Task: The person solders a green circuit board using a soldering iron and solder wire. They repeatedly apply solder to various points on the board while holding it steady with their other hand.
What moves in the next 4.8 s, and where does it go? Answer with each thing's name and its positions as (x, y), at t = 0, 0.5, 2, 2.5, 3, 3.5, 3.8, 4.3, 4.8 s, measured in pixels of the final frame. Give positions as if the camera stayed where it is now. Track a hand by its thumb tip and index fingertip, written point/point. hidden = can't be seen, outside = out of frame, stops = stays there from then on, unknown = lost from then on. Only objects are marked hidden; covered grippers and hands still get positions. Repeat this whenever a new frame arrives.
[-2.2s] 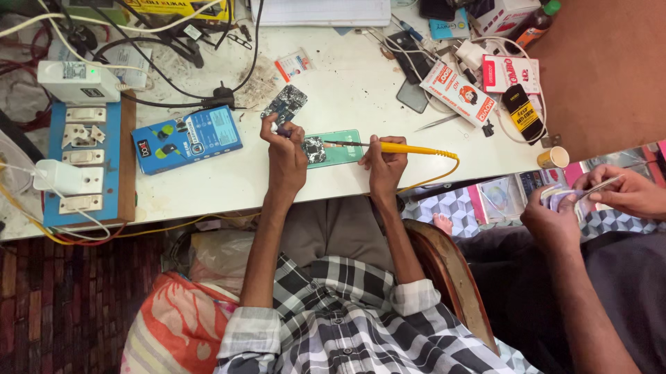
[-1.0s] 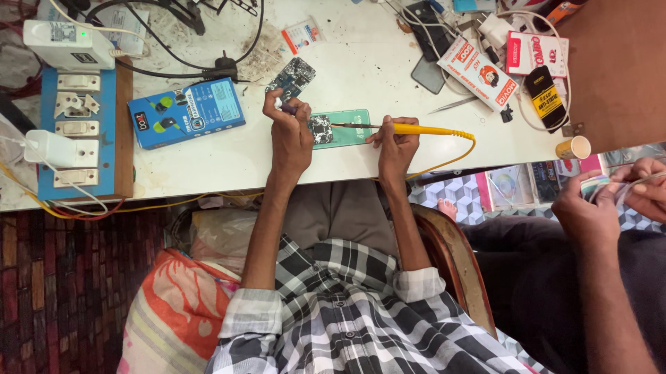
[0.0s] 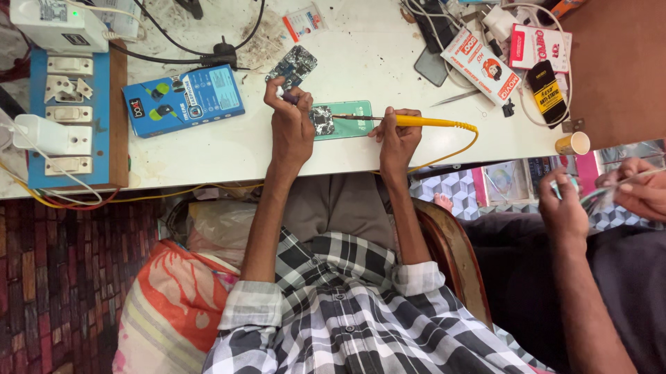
yellow soldering iron: (406, 121) (404, 119) (409, 123) (408, 124) (407, 123) (407, 124) (407, 124) (390, 137) (391, 147)
purple precision screwdriver with white cap: (290, 99) (290, 97) (302, 89) (304, 77) (299, 92) (254, 90) (263, 87) (275, 87) (290, 86)
left hand: (304, 95)/(283, 79) (304, 94)/(286, 80) (333, 99)/(300, 70) (330, 108)/(306, 63) (322, 124)/(302, 78) (298, 90)/(256, 76) (271, 83)/(277, 84) (281, 84)/(289, 86) (300, 88)/(305, 84)
right hand: (391, 109)/(395, 114) (390, 106)/(393, 113) (400, 107)/(397, 109) (402, 108)/(396, 109) (401, 109)/(398, 111) (401, 109)/(398, 111) (402, 109)/(396, 113) (375, 125)/(385, 129) (376, 131)/(388, 135)

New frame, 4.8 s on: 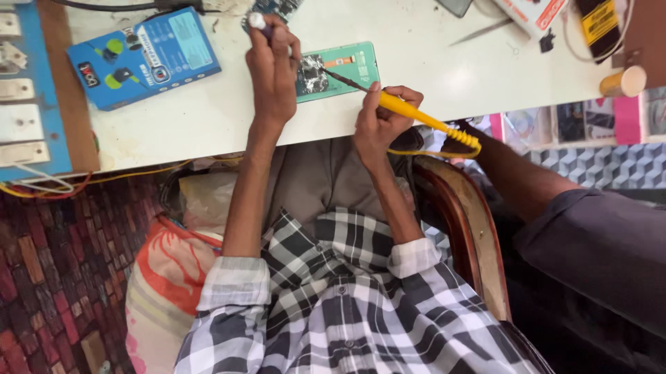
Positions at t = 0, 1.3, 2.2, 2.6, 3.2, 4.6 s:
purple precision screwdriver with white cap: (267, 31) (270, 14) (249, 22) (271, 30) (265, 26) (260, 25)
left hand: (279, 33)/(288, 28) (282, 22)/(287, 17) (257, 15)/(264, 15) (282, 26)/(289, 23) (276, 26)/(284, 23) (268, 21)/(275, 17)

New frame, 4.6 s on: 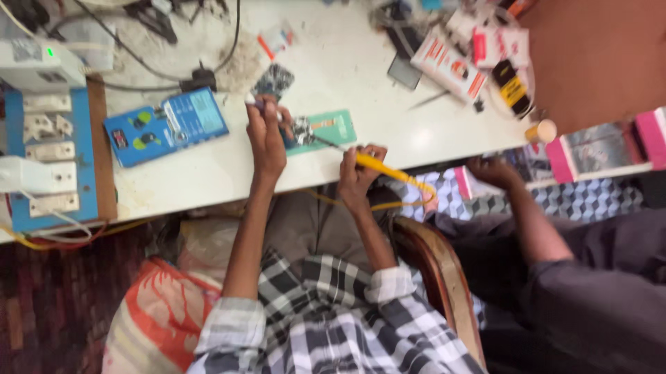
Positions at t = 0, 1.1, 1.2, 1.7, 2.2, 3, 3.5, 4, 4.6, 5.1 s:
yellow soldering iron: (369, 162) (387, 136) (386, 137) (372, 144) (373, 141) (371, 144) (382, 145) stops
right hand: (350, 150)/(364, 153) (374, 125)/(371, 129) (373, 124)/(369, 132) (353, 135)/(360, 136) (355, 133)/(364, 136) (351, 135)/(362, 137) (365, 132)/(373, 138) (360, 130)/(367, 137) stops

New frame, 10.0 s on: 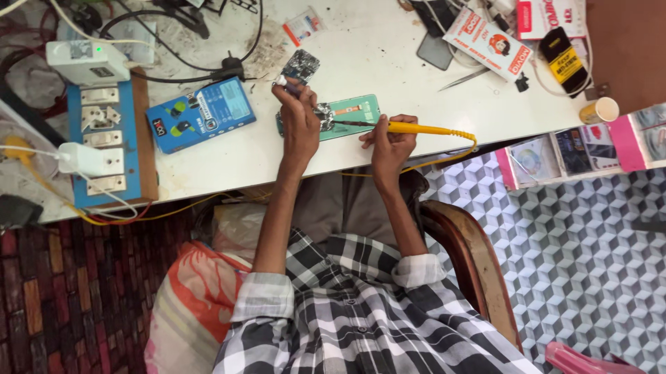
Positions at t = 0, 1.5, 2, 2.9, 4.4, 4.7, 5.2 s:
yellow soldering iron: (401, 128) (400, 134) (414, 130) (425, 88) (422, 120) (418, 122) (415, 124)
purple precision screwdriver with white cap: (291, 89) (302, 77) (293, 83) (293, 87) (311, 80) stops
left hand: (305, 88)/(298, 84) (311, 79)/(315, 77) (305, 87)/(303, 83) (304, 85)/(299, 85) (318, 75)/(322, 78) (325, 73)/(326, 73) (328, 74)/(323, 69)
right hand: (383, 117)/(390, 121) (380, 119)/(390, 126) (401, 114)/(409, 120) (411, 75)/(418, 70) (408, 105)/(403, 116) (406, 104)/(400, 116) (403, 108)/(397, 119)

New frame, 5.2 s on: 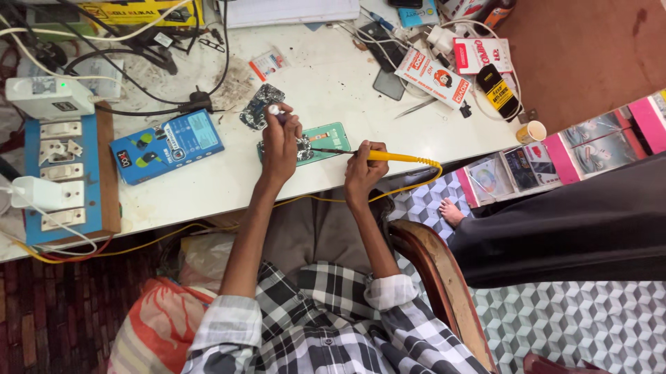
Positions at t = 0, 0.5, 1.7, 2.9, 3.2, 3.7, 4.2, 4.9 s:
purple precision screwdriver with white cap: (282, 117) (273, 116) (286, 122) (270, 123) stops
left hand: (295, 113)/(291, 109) (289, 115)/(284, 112) (296, 124)/(299, 129) (279, 117)/(286, 120) (279, 117)/(284, 122) stops

